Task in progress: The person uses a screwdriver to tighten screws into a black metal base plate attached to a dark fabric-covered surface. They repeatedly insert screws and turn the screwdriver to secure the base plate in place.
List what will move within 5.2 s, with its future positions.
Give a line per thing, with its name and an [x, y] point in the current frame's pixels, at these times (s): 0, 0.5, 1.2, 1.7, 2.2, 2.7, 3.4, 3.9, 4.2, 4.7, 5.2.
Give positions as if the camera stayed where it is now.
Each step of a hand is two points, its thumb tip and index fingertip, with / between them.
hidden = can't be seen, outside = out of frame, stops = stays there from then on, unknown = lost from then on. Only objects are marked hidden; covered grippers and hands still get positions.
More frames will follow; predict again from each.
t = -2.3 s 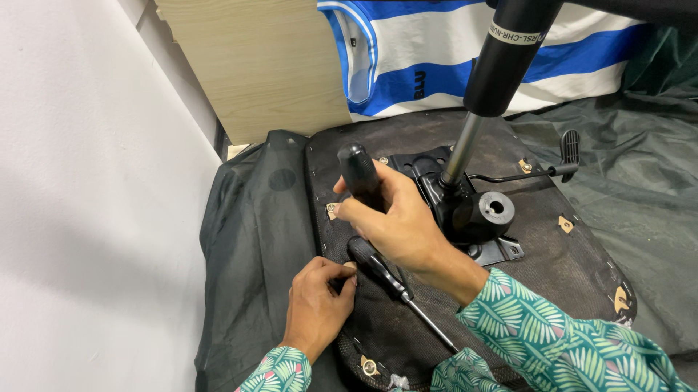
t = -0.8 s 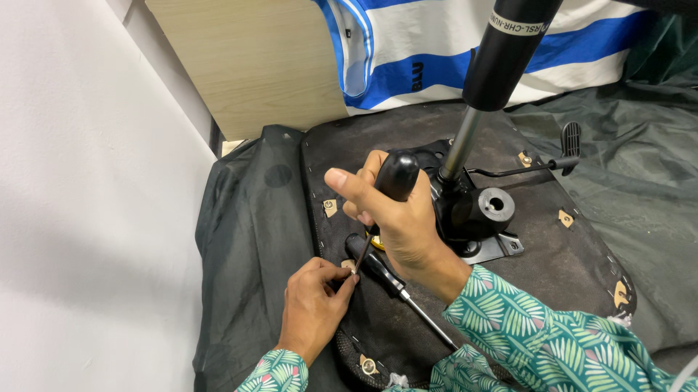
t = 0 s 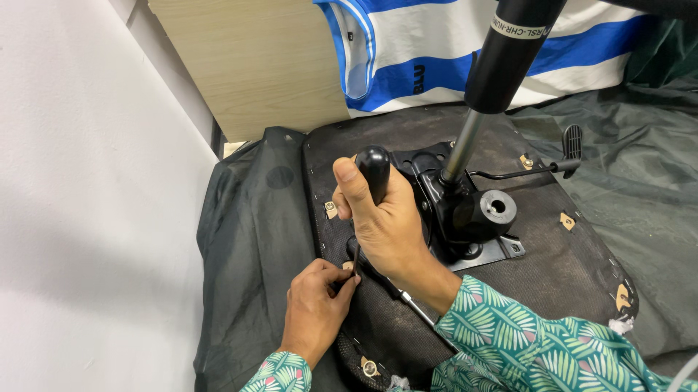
black-handled screwdriver: [371, 183] [349, 182] [338, 182] [335, 214] [363, 208] [357, 224] [345, 257] [348, 260] [350, 257] [381, 188] [402, 189]
right hand: [341, 165]/[345, 199] [321, 192]/[343, 190] [321, 206]/[339, 193] [316, 238]/[336, 226] [352, 236]/[343, 229] [350, 250]/[346, 256] [361, 278]/[358, 283] [365, 278]/[355, 280] [364, 274]/[354, 276] [363, 211]/[363, 219] [359, 186]/[371, 213]

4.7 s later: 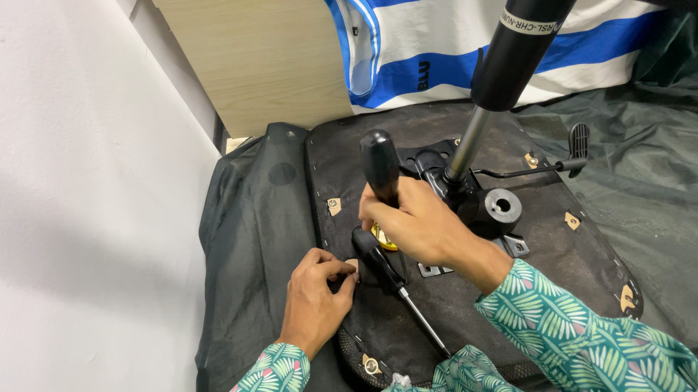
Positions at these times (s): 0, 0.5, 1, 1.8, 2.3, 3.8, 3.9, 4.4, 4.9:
black-handled screwdriver: [385, 185] [407, 187] [374, 199] [368, 197] [360, 257] [397, 173] [397, 176] [386, 181] [378, 196]
right hand: [367, 209]/[367, 217] [364, 184]/[375, 211] [337, 227]/[364, 218] [368, 217]/[361, 216] [369, 275]/[368, 274] [378, 173]/[380, 164] [373, 180]/[380, 168] [362, 194]/[374, 177] [351, 214]/[373, 196]

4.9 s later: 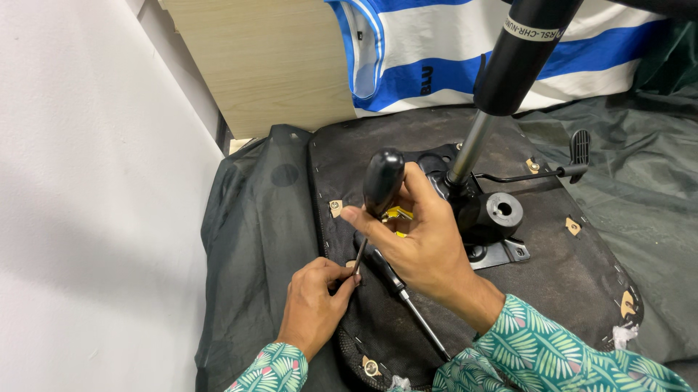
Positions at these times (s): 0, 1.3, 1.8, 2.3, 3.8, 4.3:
black-handled screwdriver: [378, 198] [392, 192] [433, 224] [445, 283] [426, 310] [448, 299]
left hand: [356, 277]/[355, 270] [355, 282]/[353, 269] [335, 306]/[344, 285] [358, 369]/[361, 341] [375, 385]/[372, 369] [376, 384]/[372, 364]
right hand: [351, 215]/[373, 198] [376, 223]/[371, 176] [414, 247]/[407, 202] [422, 313]/[413, 259] [399, 333]/[397, 287] [413, 325]/[418, 292]

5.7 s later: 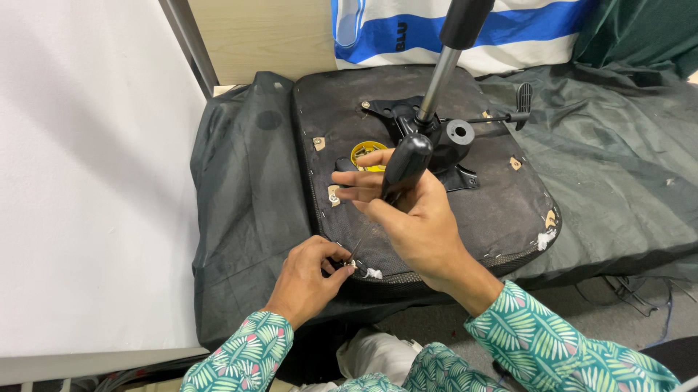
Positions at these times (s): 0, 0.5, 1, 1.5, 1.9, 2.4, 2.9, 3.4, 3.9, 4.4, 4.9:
black-handled screwdriver: [397, 180] [371, 233] [362, 249] [362, 246] [364, 244] [366, 245] [370, 247] [372, 235] [414, 184] [414, 173] [407, 164]
left hand: [351, 270]/[347, 258] [355, 267]/[346, 264] [346, 264]/[347, 254] [349, 267]/[348, 263] [354, 260]/[345, 258] [348, 269]/[353, 263] [355, 262]/[343, 262] [352, 268]/[348, 260] [365, 213]/[344, 205] [381, 187]/[353, 181] [370, 184]/[359, 212]
right hand: [368, 202]/[362, 164] [369, 247]/[371, 242] [364, 268]/[359, 252] [364, 265]/[357, 252] [366, 262]/[358, 250] [366, 264]/[358, 253] [363, 266]/[360, 248] [363, 254]/[358, 235] [410, 212]/[416, 182] [404, 213]/[409, 199] [397, 210]/[401, 200]

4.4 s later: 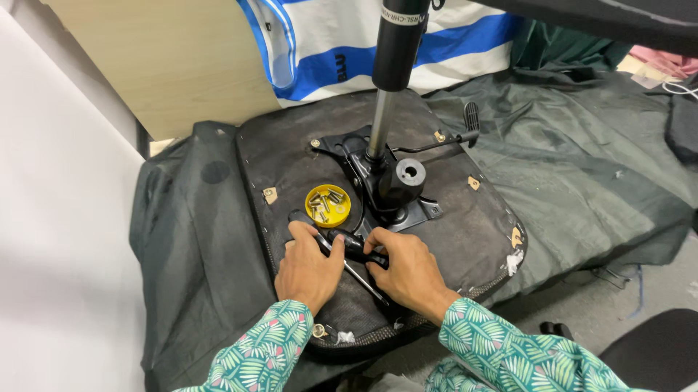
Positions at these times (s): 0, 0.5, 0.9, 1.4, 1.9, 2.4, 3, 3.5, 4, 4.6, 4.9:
black-handled screwdriver: [360, 252] [350, 244] [344, 245] [350, 248] stops
black-handled screwdriver with hex collar: [330, 249] [330, 249] [317, 260] [305, 230] [347, 183] [345, 213] [339, 277] [332, 289] [313, 295] [293, 298] [299, 301]
left hand: [341, 238]/[310, 235] [328, 236]/[322, 266] [311, 242]/[317, 268] [298, 215]/[304, 242] [336, 213]/[318, 222] [286, 290]/[295, 276] [312, 343]/[312, 322] [315, 335]/[303, 319] [314, 338]/[296, 329] [317, 340]/[313, 312] [312, 335]/[308, 310]
right hand: [368, 263]/[371, 247] [360, 260]/[364, 248] [352, 260]/[354, 247] [327, 242]/[331, 238] [338, 172]/[330, 198] [336, 212]/[327, 220] [337, 287]/[328, 281] [311, 314]/[315, 304] [299, 322]/[303, 311] [283, 328]/[299, 307] [294, 330]/[289, 327]

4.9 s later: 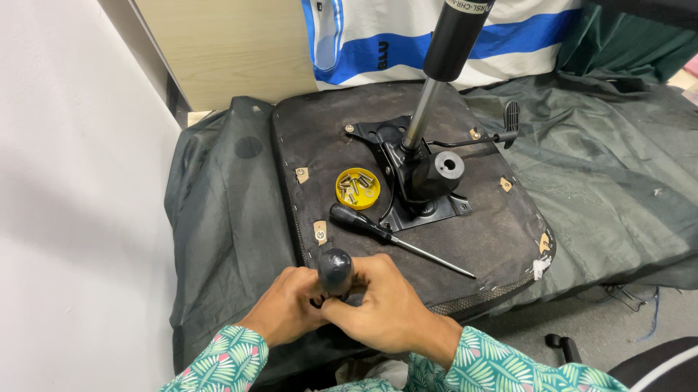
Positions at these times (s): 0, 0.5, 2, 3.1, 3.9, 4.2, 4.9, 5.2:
black-handled screwdriver with hex collar: [336, 277] [349, 275] [353, 281] [370, 273] [368, 266] [366, 267] [365, 235] [363, 246]
small silver screw: hidden hidden [341, 317] [354, 308] [346, 308] [347, 309] [347, 309] [345, 318]
left hand: [338, 313]/[336, 288] [340, 317]/[337, 311] [337, 319]/[337, 310] [350, 314]/[347, 304] [338, 307]/[340, 303] [342, 312]/[336, 307] [345, 314]/[339, 304] [344, 321]/[343, 305]
right hand: [328, 304]/[322, 301] [327, 303]/[335, 286] [350, 313]/[363, 302] [358, 308]/[366, 297] [356, 300]/[376, 289] [354, 298]/[374, 289] [344, 249]/[363, 268] [335, 261]/[351, 278]

